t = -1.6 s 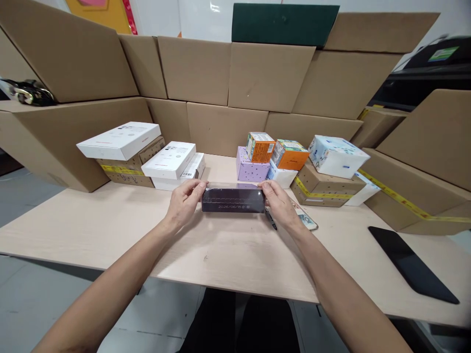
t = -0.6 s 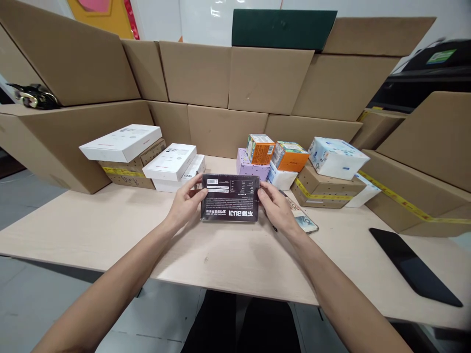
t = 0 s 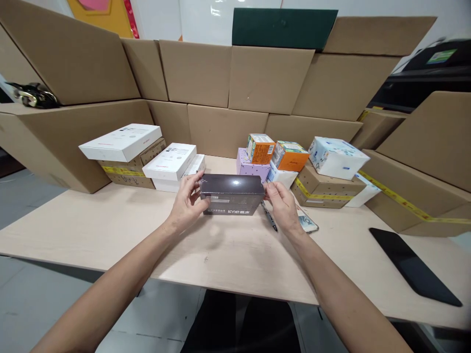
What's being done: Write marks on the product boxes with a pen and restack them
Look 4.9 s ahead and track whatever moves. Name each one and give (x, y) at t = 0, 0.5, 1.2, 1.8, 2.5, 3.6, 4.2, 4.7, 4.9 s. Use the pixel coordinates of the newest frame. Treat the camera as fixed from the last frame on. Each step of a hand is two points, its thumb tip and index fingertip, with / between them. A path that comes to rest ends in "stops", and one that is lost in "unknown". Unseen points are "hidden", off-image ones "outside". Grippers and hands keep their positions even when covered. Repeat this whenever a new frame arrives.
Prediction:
black shrink-wrapped box: (232, 193) (237, 194) (236, 192) (238, 195) (235, 187) (233, 185) (234, 185) (217, 186) (216, 186)
black and clear pen: (269, 218) (269, 214) (291, 195) (287, 197) hidden (263, 215) stops
smartphone in patterned case: (302, 218) (302, 218) (302, 218) (302, 218) hidden (287, 212) (289, 190) (254, 208) (252, 209)
left hand: (211, 199)/(206, 173) (222, 209)/(211, 182) (221, 207)/(226, 196) (223, 211)/(230, 200) (219, 203)/(223, 190) (218, 199)/(220, 187) stops
right hand: (268, 184)/(263, 191) (265, 215)/(274, 221) (274, 188)/(268, 184) (262, 192)/(260, 191) unknown

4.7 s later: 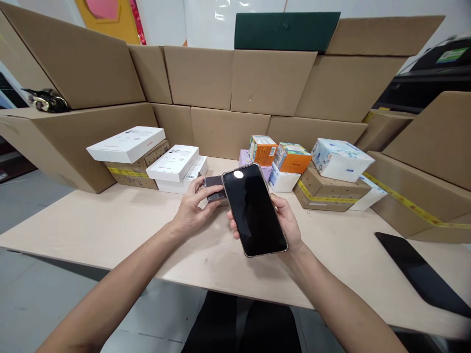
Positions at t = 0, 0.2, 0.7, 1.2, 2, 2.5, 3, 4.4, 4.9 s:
black shrink-wrapped box: (216, 187) (215, 187) (222, 189) (223, 184) (220, 167) stops
smartphone in patterned case: (254, 210) (253, 211) (263, 205) (287, 206) (296, 216) stops
orange box with colorful label: (263, 150) (263, 150) (263, 150) (263, 150) (263, 150) (272, 147) (249, 184) (239, 203) (238, 214)
left hand: (219, 200)/(223, 189) (219, 200)/(223, 188) (218, 199)/(222, 188) (218, 205)/(228, 198) (232, 176)/(239, 171) (277, 154)/(270, 142) (231, 176)/(231, 170) (231, 215)/(227, 184) (227, 209)/(224, 188)
right hand: (265, 193)/(233, 201) (263, 195)/(231, 202) (273, 188)/(243, 194) (278, 201)/(282, 195) (276, 209)/(281, 205) (274, 210)/(283, 204) (272, 207)/(280, 200) (257, 193)/(246, 191) (251, 198)/(244, 195)

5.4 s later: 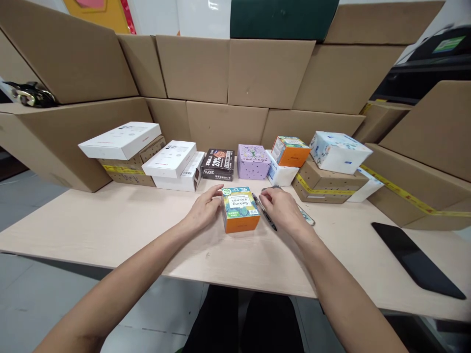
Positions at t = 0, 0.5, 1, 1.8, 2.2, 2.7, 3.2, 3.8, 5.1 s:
black and clear pen: (265, 213) (266, 194) (278, 190) (273, 194) (273, 194) (279, 183) (263, 216) stops
smartphone in patterned case: (302, 213) (302, 213) (302, 213) (302, 213) (302, 213) (302, 213) (302, 213) (283, 208) (245, 213)
orange box with colorful label: (240, 209) (241, 208) (248, 213) (245, 213) (245, 213) (242, 208) (234, 200) (234, 200) hidden
left hand: (220, 199)/(224, 184) (236, 230)/(227, 183) (246, 233)/(234, 202) (246, 233)/(235, 202) (246, 233)/(235, 202) (242, 220)/(229, 196) (237, 212)/(224, 190) (238, 212)/(224, 187) unknown
right hand: (261, 197)/(259, 199) (266, 196)/(270, 203) (265, 187)/(260, 184) (247, 199)/(249, 203) (248, 199)/(248, 204) (265, 186)/(268, 194) (258, 206)/(267, 214) (274, 204)/(280, 199) (251, 195)/(225, 205)

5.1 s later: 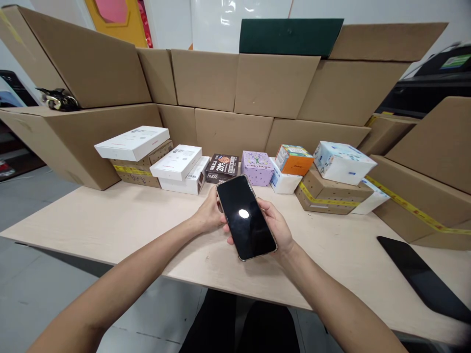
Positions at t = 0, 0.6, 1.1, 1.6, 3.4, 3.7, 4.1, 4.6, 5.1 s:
black and clear pen: (261, 221) (261, 221) (261, 221) (261, 221) (261, 221) (263, 214) (267, 203) hidden hidden
smartphone in patterned case: (247, 217) (246, 217) (249, 214) (285, 211) (310, 225) stops
orange box with colorful label: hidden hidden (222, 201) (233, 201) (220, 152) stops
purple patterned box: (257, 168) (257, 168) (257, 168) (257, 168) (242, 185) (223, 205) (228, 204) stops
right hand: (253, 200)/(227, 209) (252, 202)/(228, 207) (256, 197)/(230, 203) (278, 207)/(283, 205) (267, 206)/(273, 204) (257, 215)/(258, 213) (268, 203)/(268, 204) (259, 227)/(245, 195) (253, 198)/(246, 200)

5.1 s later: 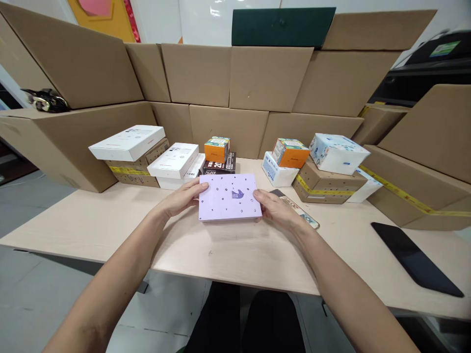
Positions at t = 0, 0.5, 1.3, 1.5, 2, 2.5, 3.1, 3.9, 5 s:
black and clear pen: hidden hidden hidden hidden hidden hidden hidden (265, 201) (284, 189)
purple patterned box: (230, 197) (228, 198) (234, 189) (233, 186) (232, 188) (234, 193) (237, 194) (234, 190) (235, 198)
left hand: (207, 185)/(213, 179) (211, 179)/(214, 181) (210, 179)/(213, 173) (209, 178)/(214, 178) (209, 180)/(213, 185) (210, 180)/(211, 197) (210, 178)/(207, 168) (219, 185)/(216, 173) (214, 182)/(213, 179)
right hand: (252, 193)/(245, 195) (254, 214)/(245, 190) (261, 184)/(257, 198) (257, 193)/(255, 198) (253, 198)/(248, 195) unknown

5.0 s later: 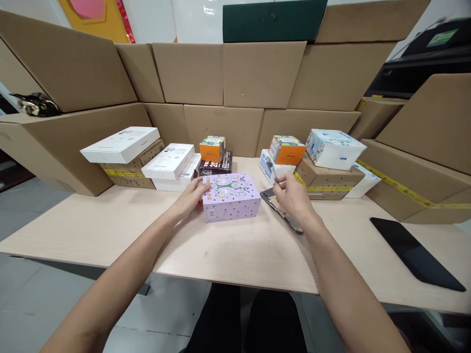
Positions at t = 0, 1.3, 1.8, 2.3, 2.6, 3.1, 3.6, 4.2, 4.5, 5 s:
black and clear pen: (280, 186) (276, 179) (294, 172) (267, 214) (268, 220) stops
smartphone in patterned case: (283, 212) (283, 212) (283, 212) (283, 212) (285, 211) (284, 199) (257, 204) (255, 207) (255, 206) (284, 185)
purple patterned box: (231, 197) (230, 197) (232, 196) (231, 196) (231, 197) (231, 197) (220, 199) (218, 198) (219, 199) (230, 196)
left hand: (209, 182)/(209, 179) (209, 190)/(215, 189) (209, 190)/(215, 189) (210, 190)/(215, 189) (210, 190)/(215, 189) (210, 192)/(215, 188) stops
right hand: (275, 185)/(275, 182) (258, 184)/(257, 190) (276, 173)/(274, 183) (264, 215)/(273, 216) (276, 207)/(283, 204) (274, 195)/(278, 189) (263, 183)/(233, 191) (259, 187)/(230, 194) (258, 186)/(231, 194) (290, 169)/(263, 175)

